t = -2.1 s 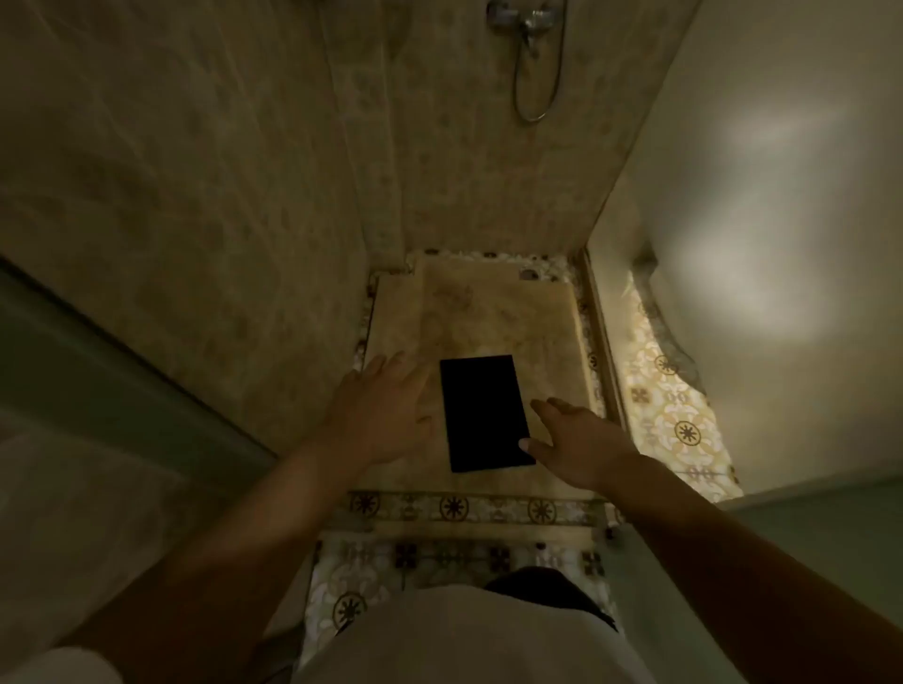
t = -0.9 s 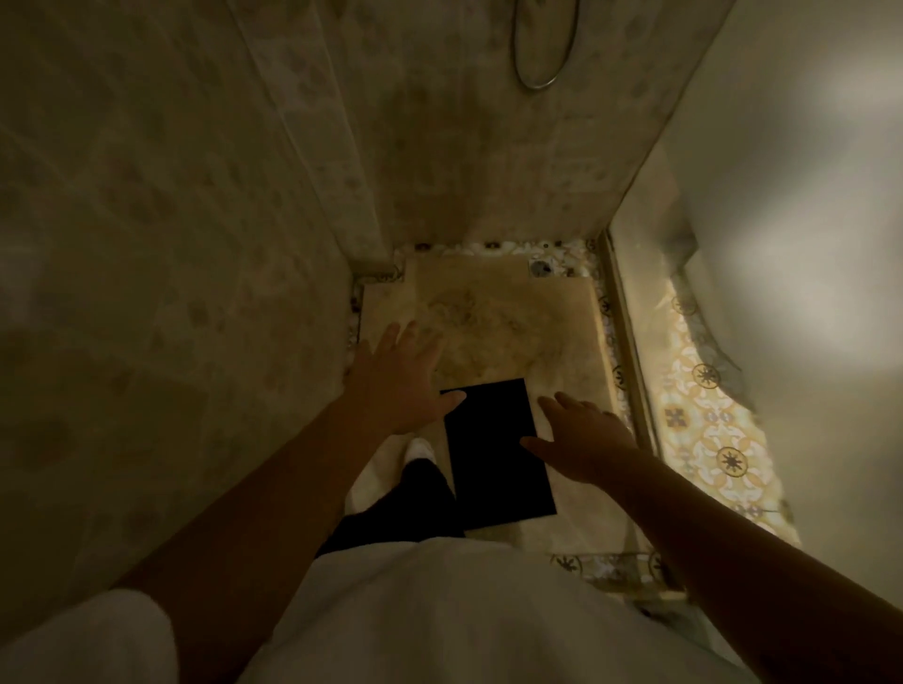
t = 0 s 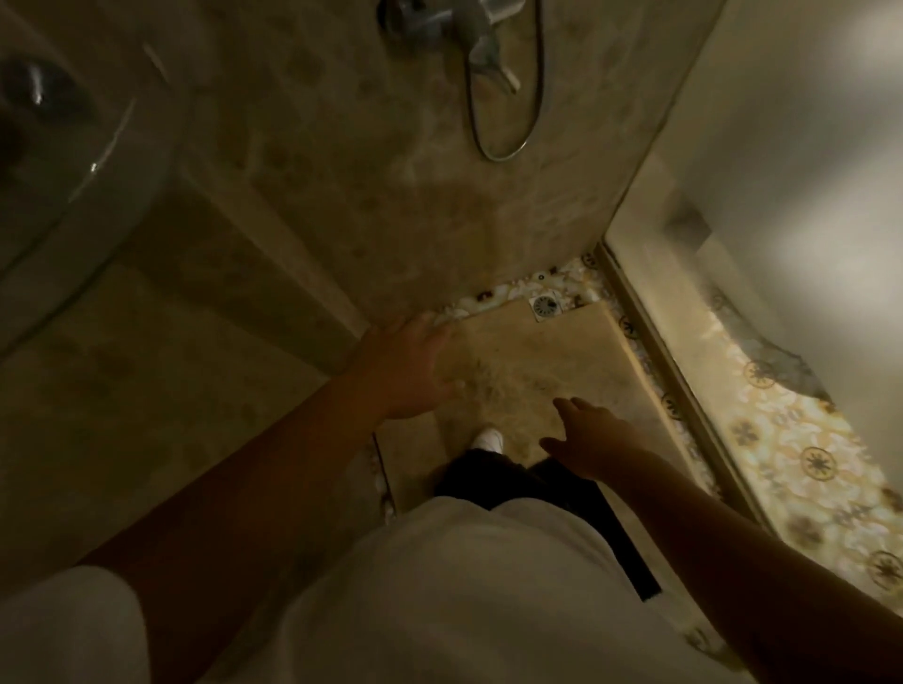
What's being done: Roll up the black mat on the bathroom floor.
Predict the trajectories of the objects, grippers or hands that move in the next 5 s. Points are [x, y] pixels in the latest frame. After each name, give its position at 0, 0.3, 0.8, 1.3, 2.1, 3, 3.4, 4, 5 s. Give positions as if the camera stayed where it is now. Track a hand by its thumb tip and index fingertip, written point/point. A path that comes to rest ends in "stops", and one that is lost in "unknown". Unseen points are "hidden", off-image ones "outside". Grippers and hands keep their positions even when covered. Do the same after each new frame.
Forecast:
black rubber mat: [600, 525] [600, 525] [600, 525] [600, 525] [600, 525] [600, 525] [573, 543] [575, 545] [576, 550]
left hand: [462, 378]/[450, 314] [516, 301]/[519, 247] [648, 296]/[700, 280] [647, 388]/[720, 425] [669, 444]/[713, 502] [559, 468]/[574, 493] [551, 462]/[553, 475] [562, 476]/[562, 484] [564, 475]/[562, 486]
right hand: [535, 443]/[554, 402] [553, 383]/[578, 356] [612, 400]/[648, 410] [559, 452]/[578, 484] [545, 454]/[533, 476] [527, 467]/[528, 486] [516, 480]/[529, 491] [525, 496]/[528, 504] [514, 503]/[524, 507]

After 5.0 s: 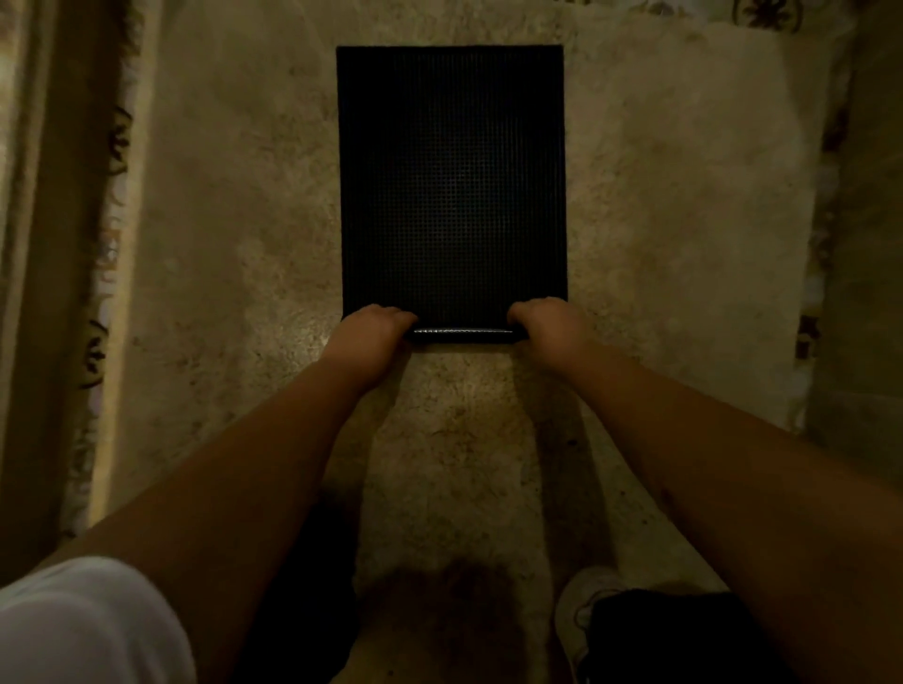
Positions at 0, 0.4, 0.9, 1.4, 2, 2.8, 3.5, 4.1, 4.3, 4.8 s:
black rubber mat: [453, 195] [448, 197] [449, 192] [449, 187] [449, 193] [451, 189] [444, 208] [447, 202] [446, 203] [454, 221]
left hand: [396, 341]/[412, 321] [403, 337]/[413, 317] [397, 328]/[403, 315] [397, 326]/[406, 293] [402, 308]/[402, 294] [406, 321]/[407, 289] [411, 313]/[415, 287] [407, 313]/[406, 285] [413, 325]/[406, 296] [411, 309]/[406, 281]
right hand: [532, 337]/[513, 319] [518, 334]/[516, 313] [520, 319]/[517, 303] [533, 319]/[514, 284] [519, 310]/[518, 295] [531, 317]/[527, 281] [522, 319]/[520, 291] [523, 309]/[523, 277] [525, 308]/[519, 275] [518, 323]/[521, 286]

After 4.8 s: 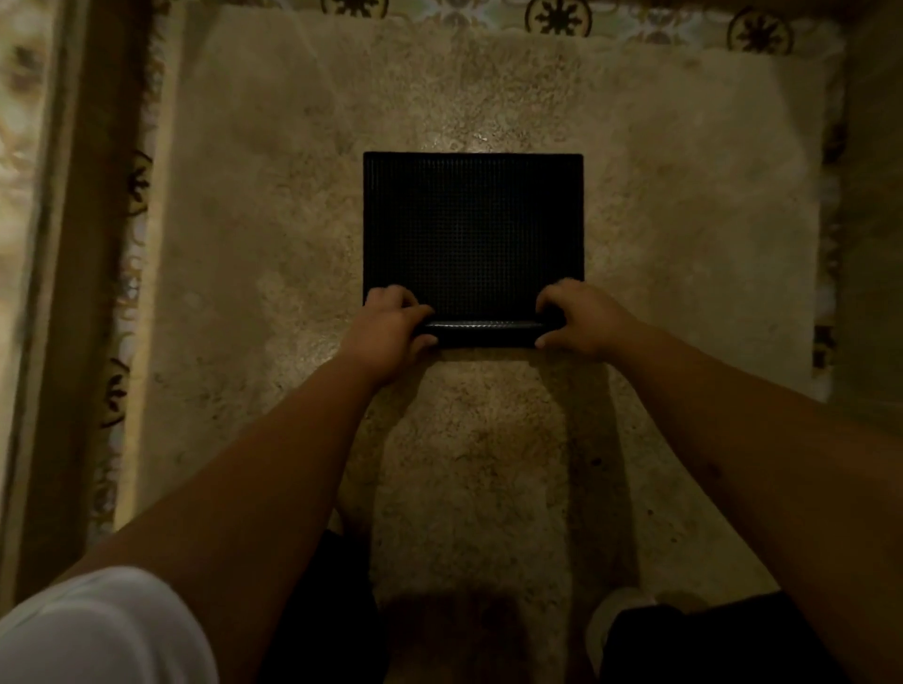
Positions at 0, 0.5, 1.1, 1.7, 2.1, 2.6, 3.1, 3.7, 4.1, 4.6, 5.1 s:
black rubber mat: [474, 250] [475, 242] [474, 234] [469, 273] [469, 265] [469, 259] [469, 279] [471, 282] [470, 275] [479, 260] [471, 250]
left hand: [431, 336]/[425, 308] [430, 304]/[420, 290] [437, 312]/[431, 284] [434, 361]/[421, 311] [435, 317]/[418, 295] [421, 316]/[415, 270] [422, 329]/[414, 291] [423, 310]/[406, 270] [418, 294]/[400, 264] [409, 260]/[400, 243] [391, 274]/[375, 226]
right hand: [537, 346]/[538, 308] [532, 334]/[543, 312] [551, 318]/[541, 276] [537, 345]/[532, 303] [533, 330]/[538, 286] [529, 312]/[537, 275] [537, 325]/[541, 299] [540, 307]/[549, 269] [539, 306]/[548, 256] [555, 286]/[562, 245] [558, 275]/[570, 230]

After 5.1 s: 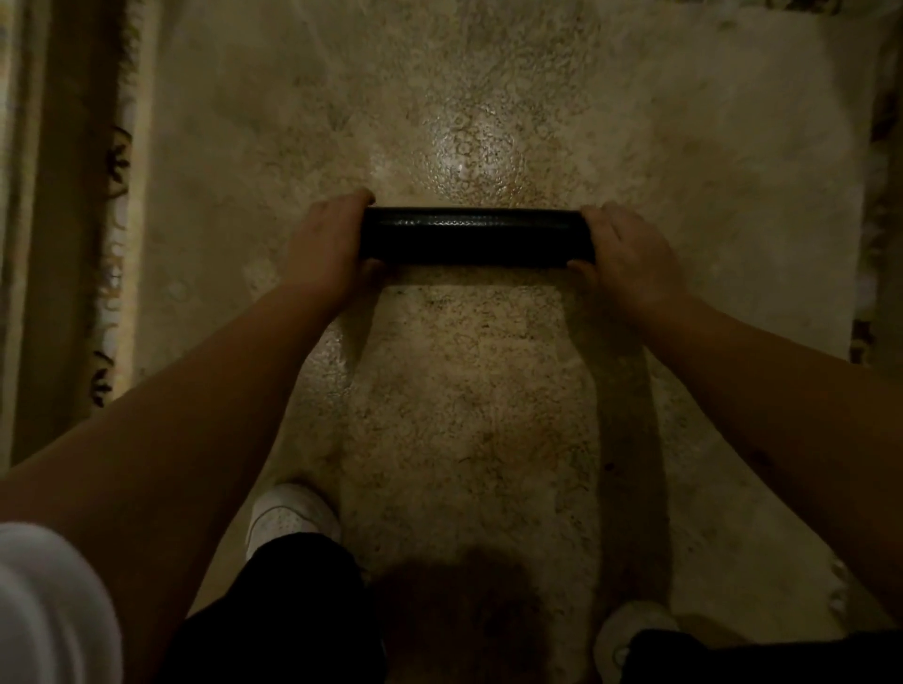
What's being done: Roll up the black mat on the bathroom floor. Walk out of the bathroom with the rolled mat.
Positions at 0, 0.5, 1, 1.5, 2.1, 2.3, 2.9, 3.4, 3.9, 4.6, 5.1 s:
black rubber mat: [477, 237] [479, 221] [496, 234] outside hidden hidden hidden hidden hidden hidden hidden
left hand: [389, 263]/[372, 211] [378, 246]/[363, 182] [377, 245]/[378, 185] outside unknown
right hand: [572, 264]/[586, 215] [588, 237]/[584, 196] [623, 266]/[609, 218] outside unknown

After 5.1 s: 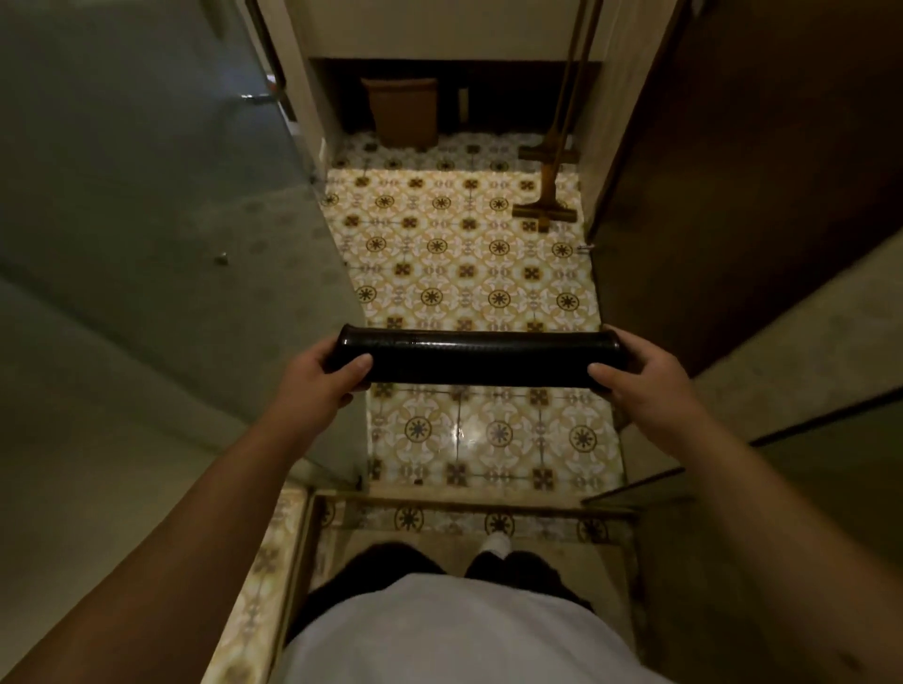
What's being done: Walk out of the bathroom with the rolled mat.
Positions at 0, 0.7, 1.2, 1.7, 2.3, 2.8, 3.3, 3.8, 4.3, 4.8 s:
black rubber mat: [480, 357] [474, 194] [450, 118] [435, 59] [354, 32] [291, 34] [226, 31] [143, 27] [120, 7] outside
left hand: [367, 354]/[370, 340] [401, 193]/[402, 183] [388, 116]/[390, 112] [384, 63]/[381, 62] [312, 43]/[307, 44] [260, 49]/[251, 46] [205, 43]/[198, 46] [107, 36]/[101, 38] [71, 6]/outside outside
right hand: [586, 366]/[597, 324] [547, 197]/[559, 177] [509, 116]/[515, 105] [484, 49]/[484, 43] [391, 14]/[386, 14] [320, 18]/[309, 15] [244, 13]/[234, 19] [178, 16]/[166, 11] [159, 4]/[161, 8] outside

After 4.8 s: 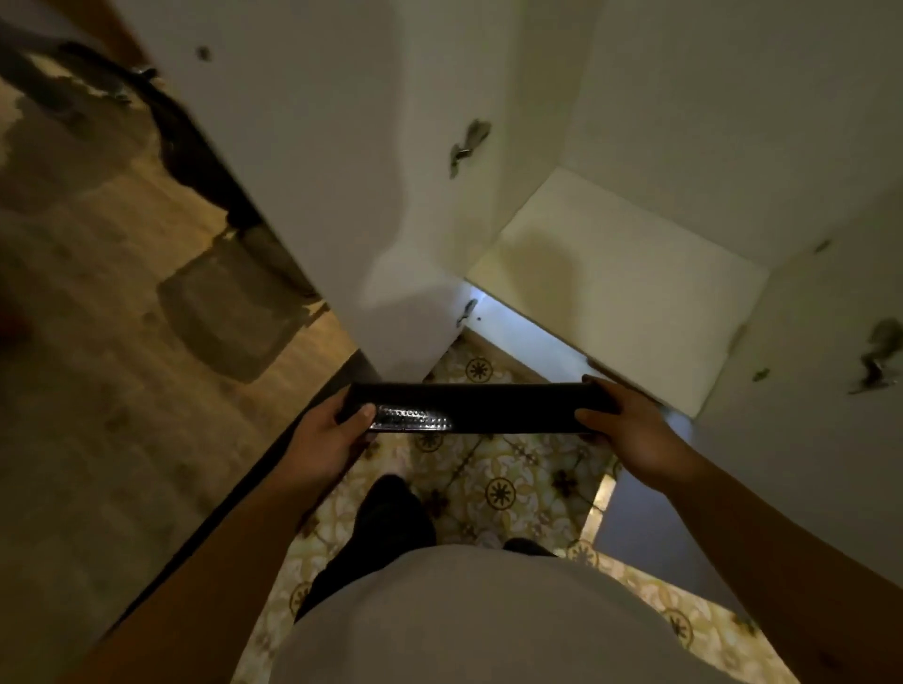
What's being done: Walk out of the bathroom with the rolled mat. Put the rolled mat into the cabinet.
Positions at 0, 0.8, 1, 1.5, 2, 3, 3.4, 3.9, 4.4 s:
black rubber mat: [478, 406] [540, 341] [542, 346] [529, 365] [515, 351] [508, 325] [499, 307] [498, 305] [496, 299]
left hand: [372, 407]/[380, 394] [477, 292]/[487, 283] [484, 300]/[493, 287] [484, 342]/[487, 334] [479, 341]/[478, 331] [482, 343]/[469, 330] [480, 331]/[470, 322] [478, 328]/[470, 329] [476, 322]/[475, 327]
right hand: [573, 412]/[578, 378] [607, 399]/[625, 378] [604, 389]/[622, 386] [568, 387]/[580, 378] [549, 368]/[557, 354] [482, 337]/[487, 334] [483, 326]/[488, 320] [488, 326]/[501, 315] [483, 320]/[500, 311]

